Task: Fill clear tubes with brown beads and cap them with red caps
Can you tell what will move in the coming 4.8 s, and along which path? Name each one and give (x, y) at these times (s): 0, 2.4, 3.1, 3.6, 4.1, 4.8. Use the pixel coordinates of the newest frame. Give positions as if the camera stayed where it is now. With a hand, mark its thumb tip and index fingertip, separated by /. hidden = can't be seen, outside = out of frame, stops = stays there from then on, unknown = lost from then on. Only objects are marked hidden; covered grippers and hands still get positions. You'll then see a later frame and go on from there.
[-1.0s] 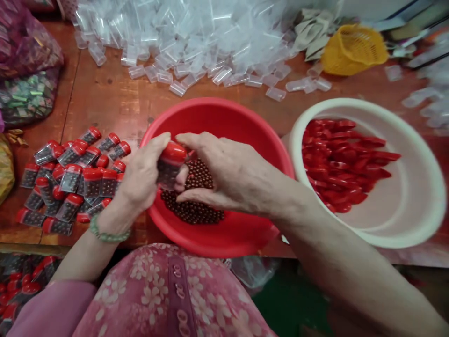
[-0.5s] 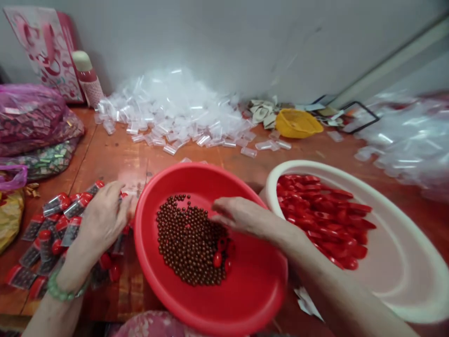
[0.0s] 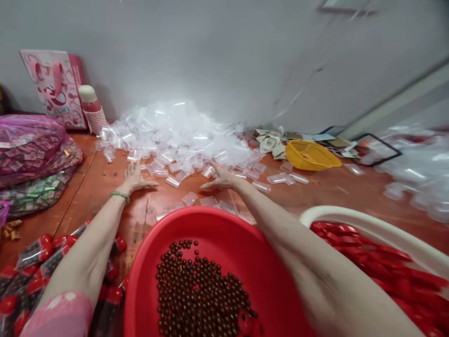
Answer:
clear plastic tube: hidden hidden hidden (218, 318) outside hidden
right hand: (199, 186)/(205, 159) (209, 277)/(200, 264) (217, 291)/(214, 285) (223, 323)/(213, 292) outside/(220, 334) (214, 268)/(211, 264)

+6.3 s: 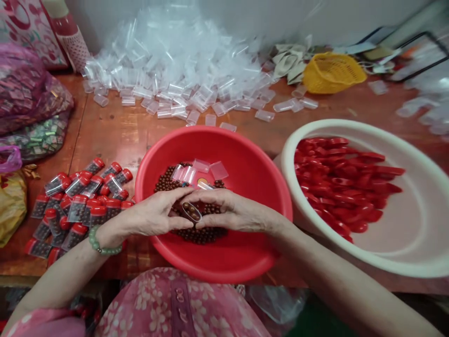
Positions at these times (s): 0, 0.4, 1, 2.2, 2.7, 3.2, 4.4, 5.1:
clear plastic tube: (191, 213) (193, 193) (191, 195) (189, 221) (188, 214) (183, 205) (183, 193) (193, 201)
red plastic cap: hidden hidden hidden (216, 208) (211, 206) (221, 207) (210, 206) (228, 182)
left hand: (197, 228)/(203, 193) (201, 206)/(206, 198) (200, 206)/(203, 197) (218, 244)/(217, 227) (213, 240)/(215, 222) (206, 222)/(196, 211) (205, 200)/(198, 193) (213, 208)/(208, 201)
right hand: (194, 223)/(178, 209) (209, 208)/(203, 200) (230, 213)/(224, 216) (198, 232)/(201, 214) (196, 225)/(197, 213) (204, 221)/(212, 215) (208, 211)/(194, 194) (221, 189)/(218, 168)

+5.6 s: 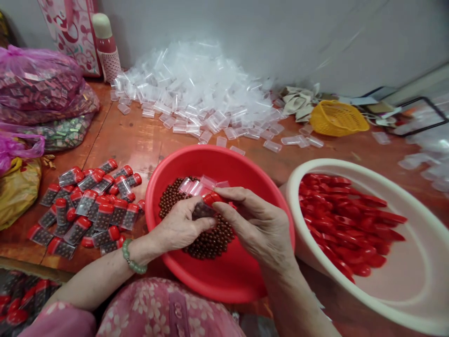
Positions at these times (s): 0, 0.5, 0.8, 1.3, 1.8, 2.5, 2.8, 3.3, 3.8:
clear plastic tube: (203, 212) (205, 214) (205, 211) (208, 214) (165, 228) (78, 223) hidden hidden hidden
red plastic cap: (213, 199) (213, 204) (213, 201) (213, 205) (166, 220) (81, 216) hidden hidden hidden
clear plastic tube: hidden hidden hidden hidden hidden hidden (212, 210) (203, 216) (188, 225)
left hand: (226, 223)/(222, 215) (224, 226)/(223, 223) (230, 224)/(217, 224) (241, 231)/(218, 228) (177, 230)/(176, 233) (92, 224)/(92, 208) (132, 205)/(129, 183) (162, 211)/(167, 200) (185, 235)/(184, 199)
right hand: (215, 205)/(212, 196) (215, 209)/(209, 204) (200, 226)/(208, 196) (197, 226)/(206, 194) (231, 206)/(229, 180) unknown

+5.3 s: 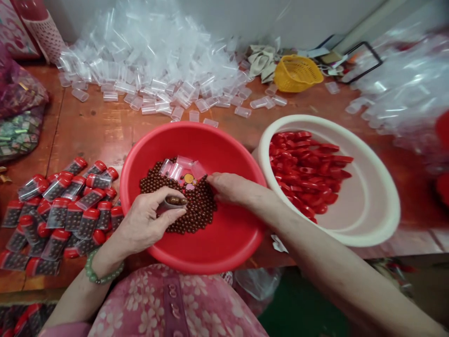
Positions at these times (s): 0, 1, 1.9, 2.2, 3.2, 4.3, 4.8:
clear plastic tube: (174, 201) (175, 208) (171, 199) (170, 203) (163, 193) (159, 193) (149, 197)
red plastic cap: hidden (181, 197) (194, 192) (173, 190) (193, 187) (187, 204) (182, 207)
left hand: (183, 207)/(185, 203) (193, 215)/(192, 210) (187, 209)/(185, 200) (189, 214)/(187, 206) (180, 201)/(181, 190) (182, 201)/(173, 195) (169, 202)/(172, 195)
right hand: (216, 193)/(207, 188) (187, 203)/(179, 198) (201, 200)/(192, 192) (181, 196)/(172, 190) (200, 187)/(190, 183) (193, 211)/(198, 192) (187, 212)/(172, 191)

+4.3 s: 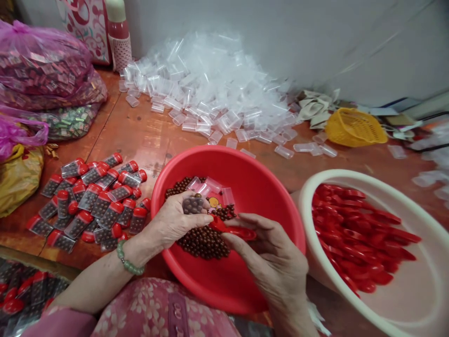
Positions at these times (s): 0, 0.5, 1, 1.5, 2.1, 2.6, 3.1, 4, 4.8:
clear plastic tube: (196, 205) (191, 205) (203, 200) (219, 208) (209, 208) (207, 206) (202, 206) (188, 194) hidden
red plastic cap: (220, 225) (220, 226) (242, 216) (245, 197) (217, 195) (214, 194) (209, 195) (191, 183) hidden
left hand: (220, 220)/(210, 211) (216, 217)/(214, 211) (223, 213)/(230, 204) (226, 225)/(237, 209) (223, 225)/(230, 216) (225, 219)/(225, 214) (221, 209)/(215, 213) (201, 191)/(201, 184) (190, 212)/(191, 214)
right hand: (225, 234)/(235, 217) (220, 233)/(217, 208) (239, 225)/(245, 200) (242, 206)/(241, 179) (219, 200)/(211, 186) (218, 198)/(214, 187) (190, 220)/(204, 187) (202, 213)/(212, 172) (198, 189)/(200, 182)

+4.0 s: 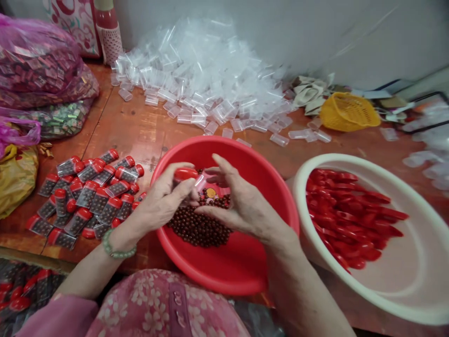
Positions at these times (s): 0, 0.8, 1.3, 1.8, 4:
clear plastic tube: hidden (189, 179) (205, 183) hidden (202, 196)
left hand: (196, 180)/(196, 174) (187, 203)/(188, 205) (190, 205)/(188, 206) (185, 204)/(188, 206) (214, 206)/(213, 201)
right hand: (199, 204)/(207, 162) (195, 181)/(196, 174) (209, 189)/(203, 187) (186, 219)/(182, 226) unknown

